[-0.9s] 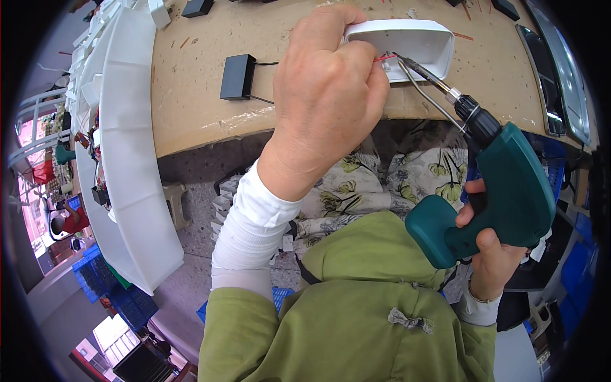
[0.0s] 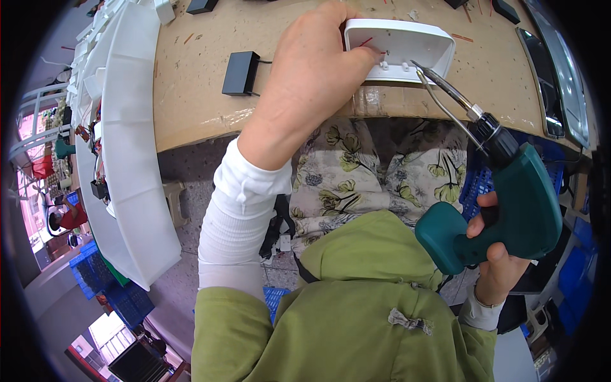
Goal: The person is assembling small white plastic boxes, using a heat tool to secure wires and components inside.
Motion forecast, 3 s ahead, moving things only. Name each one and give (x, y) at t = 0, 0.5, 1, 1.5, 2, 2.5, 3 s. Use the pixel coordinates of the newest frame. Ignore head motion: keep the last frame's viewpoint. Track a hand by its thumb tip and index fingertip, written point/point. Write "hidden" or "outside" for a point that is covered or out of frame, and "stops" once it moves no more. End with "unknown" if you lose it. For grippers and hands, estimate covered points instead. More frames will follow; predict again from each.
green soldering gun: (517, 196) (506, 172) (506, 168) (507, 168) (507, 171) (513, 173) (509, 169)
left hand: (379, 42)/(367, 30) (376, 41)/(359, 32) (372, 41)/(352, 33) stops
right hand: (499, 250)/(508, 180) (487, 227)/(496, 162) (480, 224)/(497, 162) (482, 223)/(496, 164) (486, 227)/(494, 167) (489, 229)/(502, 167) (485, 225)/(500, 164)

